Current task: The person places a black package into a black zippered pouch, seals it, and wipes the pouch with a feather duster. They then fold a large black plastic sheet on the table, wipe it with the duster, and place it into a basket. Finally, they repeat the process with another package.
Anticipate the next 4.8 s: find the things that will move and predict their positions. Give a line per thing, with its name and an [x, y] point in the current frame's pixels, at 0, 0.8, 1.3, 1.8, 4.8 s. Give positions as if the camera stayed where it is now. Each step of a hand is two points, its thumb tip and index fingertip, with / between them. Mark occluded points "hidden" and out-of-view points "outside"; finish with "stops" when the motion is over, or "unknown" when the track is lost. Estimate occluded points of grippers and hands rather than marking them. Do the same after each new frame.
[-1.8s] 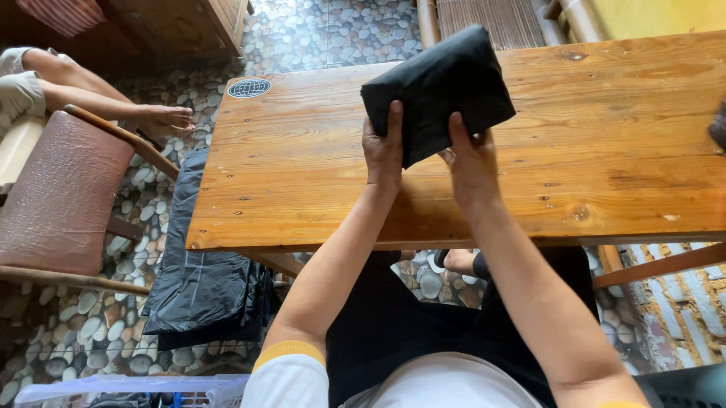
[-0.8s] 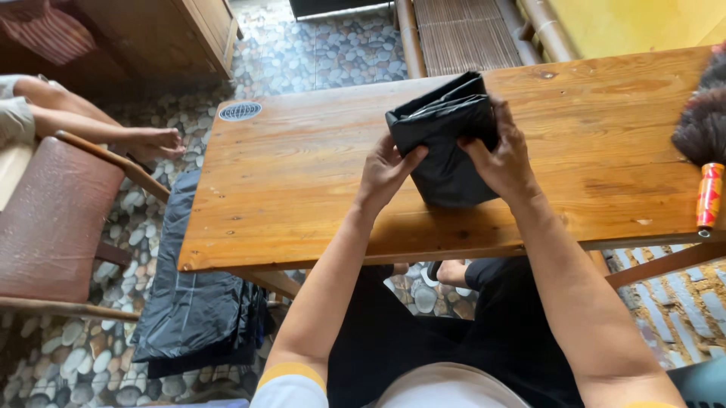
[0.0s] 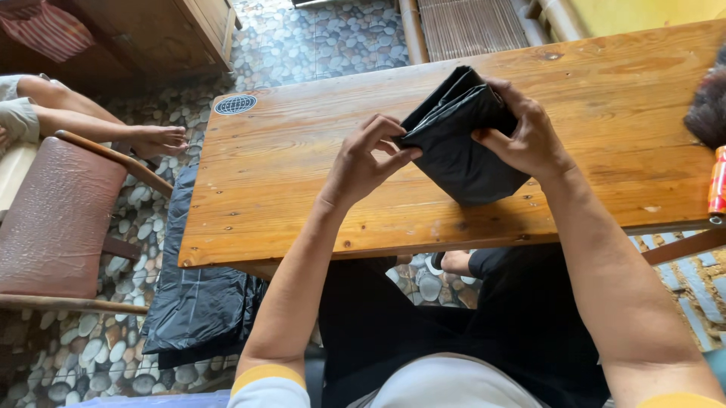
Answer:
folded black plastic package: [465, 138] [457, 164] [448, 167] [434, 152] hidden
left hand: [419, 154]/[405, 138] [441, 121]/[423, 118] [415, 122]/[416, 134] [394, 114]/[393, 131] outside
right hand: [466, 135]/[469, 82] [443, 151]/[437, 99] [444, 129]/[475, 129] [398, 141]/[400, 106] unknown

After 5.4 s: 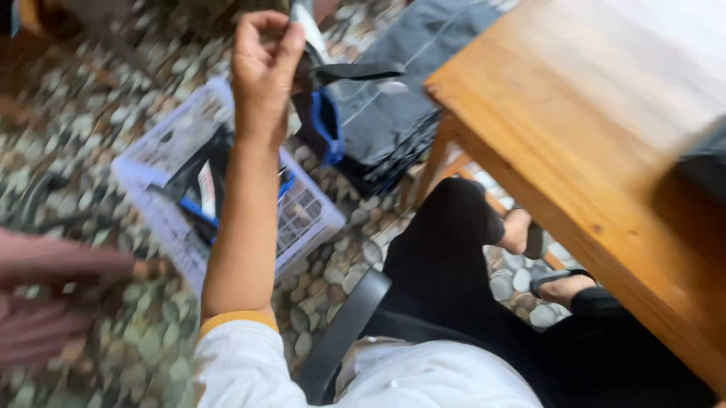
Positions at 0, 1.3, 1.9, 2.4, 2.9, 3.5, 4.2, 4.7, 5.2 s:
black pouch with blue zipper: [314, 85] outside outside outside outside outside outside outside outside
left hand: [299, 26]/[284, 27] outside/[719, 159] outside outside outside outside outside outside outside

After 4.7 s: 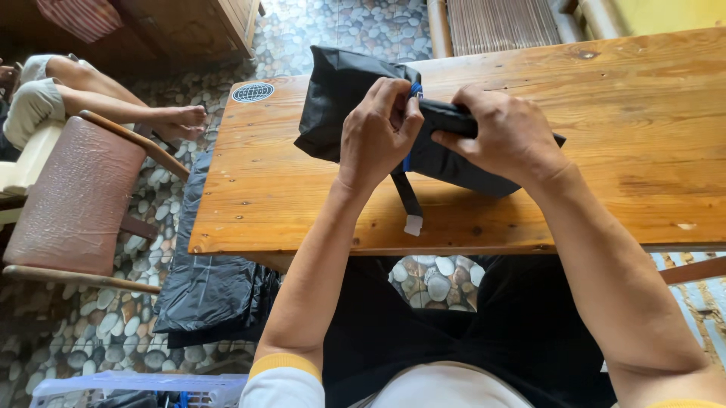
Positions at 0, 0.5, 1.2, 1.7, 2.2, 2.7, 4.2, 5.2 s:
folded black plastic package: [471, 147] [473, 147] [475, 147] [467, 164] [470, 181] hidden hidden hidden
black pouch with blue zipper: [354, 104] [355, 103] [396, 73] [430, 68] [461, 90] [472, 122] [434, 89] [456, 131]
left hand: [412, 101]/[409, 91] [413, 112]/[415, 102] [404, 137]/[390, 134] [444, 148]/[429, 117] [451, 162]/[438, 134] [460, 181]/[443, 155] [465, 129]/[445, 134] [408, 118]/[407, 115]
right hand: [439, 137]/[456, 111] [441, 143]/[449, 93] [467, 115]/[482, 73] [484, 128]/[502, 95] [490, 171]/[500, 130] [491, 180]/[506, 135] [467, 121]/[486, 105] [491, 128]/[498, 115]

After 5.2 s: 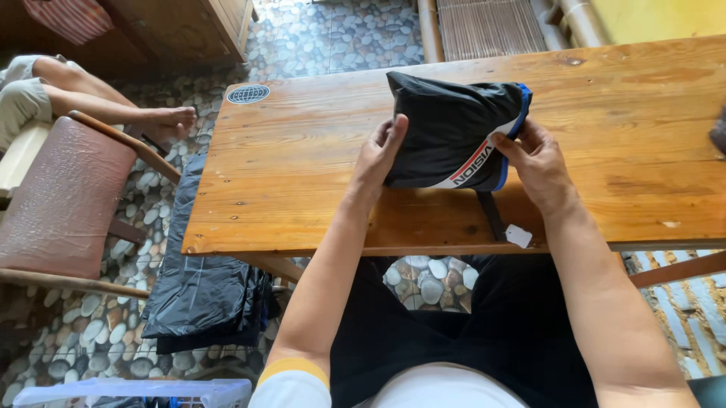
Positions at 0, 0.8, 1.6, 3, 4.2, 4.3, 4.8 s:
black pouch with blue zipper: [454, 134] [446, 138] [451, 141] [436, 164] [455, 153] [458, 154] [457, 160]
left hand: [406, 121]/[404, 118] [416, 126]/[412, 118] [407, 119]/[400, 101] [491, 126]/[473, 114] [473, 118]/[466, 98] [471, 123]/[464, 101] [465, 141]/[463, 109]
right hand: [487, 131]/[495, 118] [481, 133]/[490, 119] [500, 131]/[510, 111] [479, 144]/[477, 125] [488, 157]/[496, 126] [489, 159]/[494, 131] [483, 168]/[485, 130]

